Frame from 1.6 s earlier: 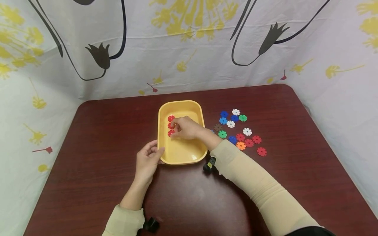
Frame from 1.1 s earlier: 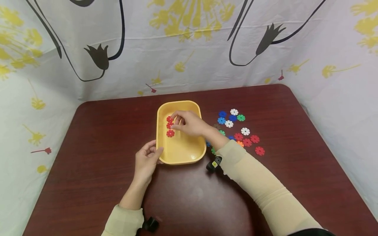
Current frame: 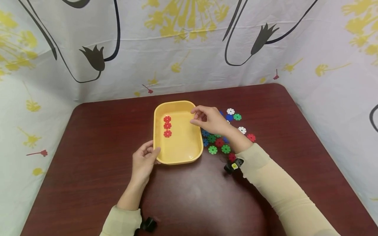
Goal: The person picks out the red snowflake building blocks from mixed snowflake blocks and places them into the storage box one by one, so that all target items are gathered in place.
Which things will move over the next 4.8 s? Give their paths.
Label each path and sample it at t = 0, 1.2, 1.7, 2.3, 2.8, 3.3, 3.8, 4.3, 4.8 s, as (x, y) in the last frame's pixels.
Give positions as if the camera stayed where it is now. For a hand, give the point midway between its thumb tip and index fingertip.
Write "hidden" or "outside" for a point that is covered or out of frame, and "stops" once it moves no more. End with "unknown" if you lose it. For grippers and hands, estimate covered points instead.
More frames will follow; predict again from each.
red snowflake block: (219, 142) (219, 142) (219, 142) (220, 142) (220, 142) (219, 142) (219, 141) (220, 140) (216, 130)
right hand: (194, 118) (217, 128) (220, 135) (222, 144) (223, 145) (222, 144) (221, 144) (220, 143) (218, 132)

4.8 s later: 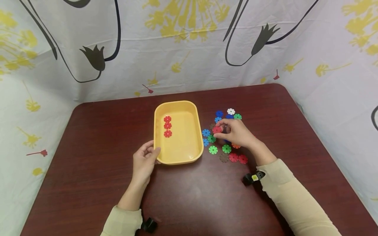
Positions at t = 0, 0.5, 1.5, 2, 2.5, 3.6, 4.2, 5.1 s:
red snowflake block: (217, 130) (212, 124) (193, 123) (185, 124) (178, 125) (167, 132) (168, 138) (167, 142)
right hand: (219, 132) (213, 126) (194, 125) (186, 126) (178, 127) (168, 134) (169, 141) (171, 136)

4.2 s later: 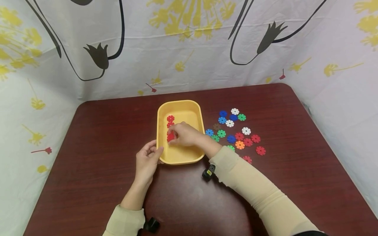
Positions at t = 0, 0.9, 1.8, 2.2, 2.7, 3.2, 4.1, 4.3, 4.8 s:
right hand: (172, 140) (174, 136) (190, 123) (199, 122) (209, 125) (219, 127) (238, 128) (240, 131) (243, 136)

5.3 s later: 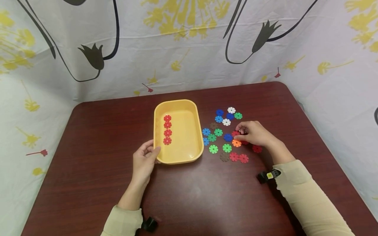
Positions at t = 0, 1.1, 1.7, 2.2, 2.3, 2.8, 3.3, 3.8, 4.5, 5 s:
red snowflake block: (236, 134) (236, 133) (235, 131) (229, 126) (228, 126) (216, 122) (198, 127) (185, 130) (172, 136) (167, 142)
right hand: (239, 136) (239, 134) (237, 134) (230, 128) (229, 127) (217, 125) (199, 129) (187, 133) (174, 139) (169, 146)

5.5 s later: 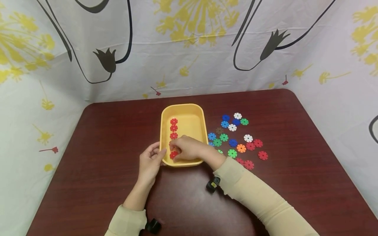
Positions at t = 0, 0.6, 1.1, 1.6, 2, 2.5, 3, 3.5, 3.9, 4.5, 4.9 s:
right hand: (177, 157) (176, 150) (185, 139) (197, 133) (205, 131) (217, 131) (227, 130) (237, 131) (244, 133) (258, 137) (261, 142)

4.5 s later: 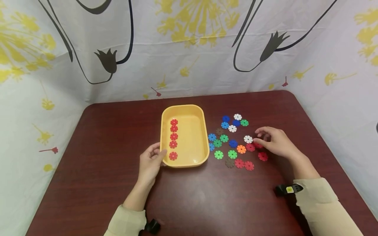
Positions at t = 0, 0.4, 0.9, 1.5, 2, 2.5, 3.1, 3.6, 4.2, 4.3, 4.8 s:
red snowflake block: (258, 144) (258, 144) (258, 144) (261, 140) (260, 134) (244, 125) (226, 120) (216, 119) (206, 118) (204, 117) (195, 116)
right hand: (258, 138) (261, 143) (261, 145) (263, 141) (261, 136) (245, 126) (227, 122) (217, 121) (207, 120) (205, 119) (196, 117)

